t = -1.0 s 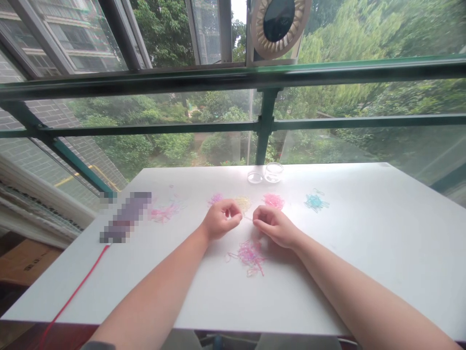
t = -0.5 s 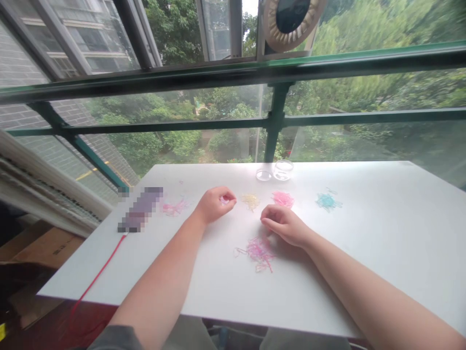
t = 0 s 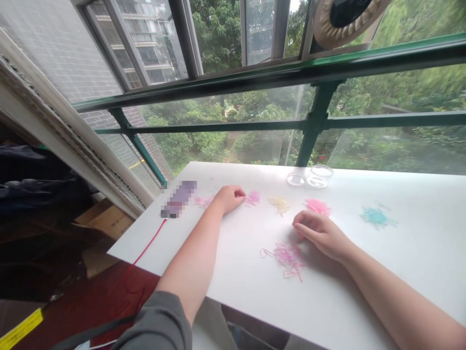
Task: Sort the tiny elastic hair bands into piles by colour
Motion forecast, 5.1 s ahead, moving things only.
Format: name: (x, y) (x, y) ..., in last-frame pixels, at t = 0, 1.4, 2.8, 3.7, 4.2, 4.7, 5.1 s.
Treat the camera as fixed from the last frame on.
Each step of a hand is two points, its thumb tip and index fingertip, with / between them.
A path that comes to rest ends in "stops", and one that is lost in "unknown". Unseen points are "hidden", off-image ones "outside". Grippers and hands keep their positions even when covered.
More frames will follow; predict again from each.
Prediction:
left hand: (243, 199)/(244, 198) (242, 197)/(242, 195) (261, 240)/(262, 243) (271, 244)/(269, 245) (283, 231)/(286, 232) (291, 238)/(299, 241) (291, 243)/(294, 247)
right hand: (294, 225)/(296, 230) (295, 225)/(297, 230) (307, 249)/(298, 248) (310, 244)/(294, 242) (306, 258)/(306, 247) (305, 247)/(307, 251) (312, 247)/(309, 249)

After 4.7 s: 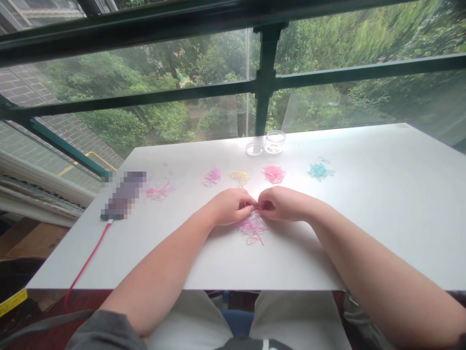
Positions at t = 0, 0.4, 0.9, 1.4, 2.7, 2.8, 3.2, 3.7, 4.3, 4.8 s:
light purple elastic hair band: (257, 207) (261, 210) (257, 206) (255, 202) (253, 197) (253, 196) (253, 189) stops
left hand: (252, 209)/(260, 209) (253, 213)/(257, 216) (250, 209)/(253, 213) (249, 204)/(252, 205) (248, 199)/(249, 201) (247, 198)/(248, 199) (245, 192)/(245, 194) (251, 194)/(251, 191) (250, 193)/(251, 193) (248, 194)/(248, 196)
right hand: (265, 214)/(268, 216) (271, 212)/(269, 214) (273, 207)/(270, 209) (264, 205)/(264, 207) (259, 200)/(261, 202) (260, 198)/(261, 201) (260, 192)/(263, 194) (257, 193)/(261, 195) stops

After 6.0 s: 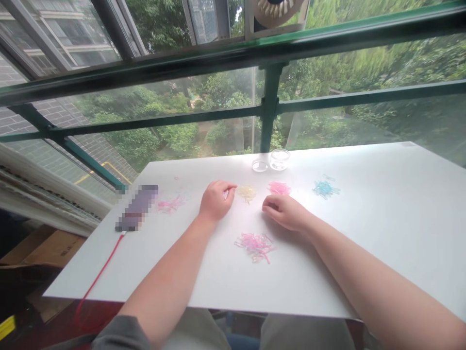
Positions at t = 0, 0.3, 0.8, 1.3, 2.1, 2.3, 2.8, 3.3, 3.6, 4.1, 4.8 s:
pink elastic hair band: hidden hidden hidden hidden hidden (262, 218) (261, 212) (261, 208) (261, 208) (260, 209) (261, 213)
left hand: (232, 189)/(237, 189) (244, 213)/(248, 214) (241, 237)/(247, 233) (240, 233)/(248, 236) (255, 226)/(260, 228) (259, 222)/(260, 217) (258, 214)/(260, 215) (257, 209)/(259, 209) (258, 210)/(259, 209) (259, 212)/(258, 211) (259, 216)/(260, 215)
right hand: (267, 209)/(266, 213) (273, 223)/(265, 224) (277, 242)/(266, 233) (279, 228)/(275, 230) (280, 221)/(279, 223) (271, 220)/(270, 222) (266, 216)/(268, 219) (264, 214)/(266, 214) (264, 212)/(265, 212) (264, 213)/(265, 214) (263, 213)/(266, 217)

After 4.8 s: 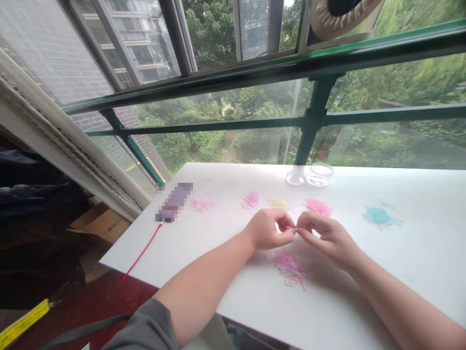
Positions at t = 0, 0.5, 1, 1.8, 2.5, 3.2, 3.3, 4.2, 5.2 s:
pink elastic hair band: (296, 229) (297, 230) (296, 232) (296, 226) (294, 221) (291, 224) (291, 224) (311, 210) hidden
left hand: (293, 233)/(294, 232) (294, 234)/(295, 233) (294, 232)/(293, 232) (295, 226)/(291, 226) (287, 222)/(287, 223) (287, 222)/(287, 223) (288, 222)/(287, 223) (286, 224)/(288, 225) (284, 227)/(285, 230)
right hand: (299, 230)/(303, 236) (298, 228)/(303, 235) (298, 236)/(303, 239) (300, 226)/(302, 229) (301, 223)/(303, 228) (295, 228)/(296, 230) (295, 228)/(295, 230) (318, 216)/(315, 219) (342, 207)/(328, 206)

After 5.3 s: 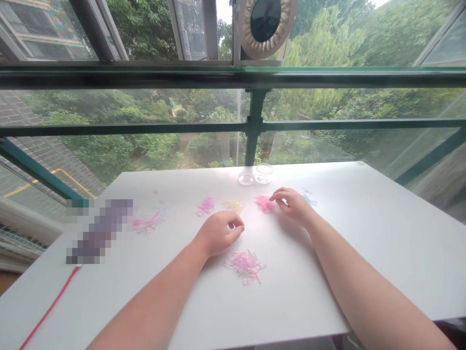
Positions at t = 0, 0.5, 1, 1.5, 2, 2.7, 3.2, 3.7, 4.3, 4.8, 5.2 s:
left hand: (240, 229)/(241, 231) (240, 229)/(242, 231) (239, 228)/(241, 232) (239, 228)/(241, 231) (240, 229)/(241, 231) (239, 227)/(241, 229) (238, 225)/(239, 228) (238, 225)/(238, 228) (240, 227)/(240, 228) (248, 244)/(252, 241) (252, 251)/(261, 251)
right hand: (279, 200)/(270, 203) (273, 198)/(266, 201) (278, 200)/(266, 197) (278, 200)/(268, 199) (277, 199)/(267, 194) (277, 199)/(266, 190) (307, 177)/(295, 170) (313, 190)/(301, 187) (305, 211)/(300, 209) (270, 260)/(265, 258) (271, 254)/(269, 255)

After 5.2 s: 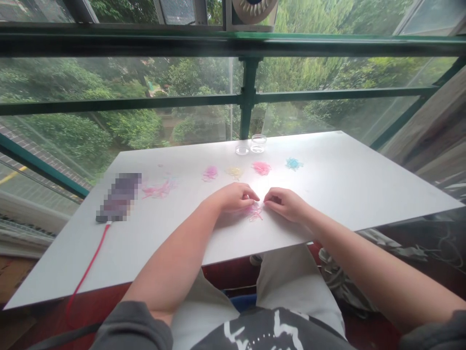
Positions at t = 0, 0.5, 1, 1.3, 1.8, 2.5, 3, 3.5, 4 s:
pale pink elastic hair band: (261, 202) (254, 191) (244, 179) stops
left hand: (252, 203)/(259, 203) (253, 194)/(252, 194) (242, 180)/(242, 183) (242, 181)/(242, 184) (243, 183)/(243, 185) (242, 182)/(244, 184) (242, 182)/(242, 184) stops
right hand: (268, 204)/(266, 205) (258, 192)/(257, 195) (247, 182)/(247, 179) (250, 184)/(250, 182) stops

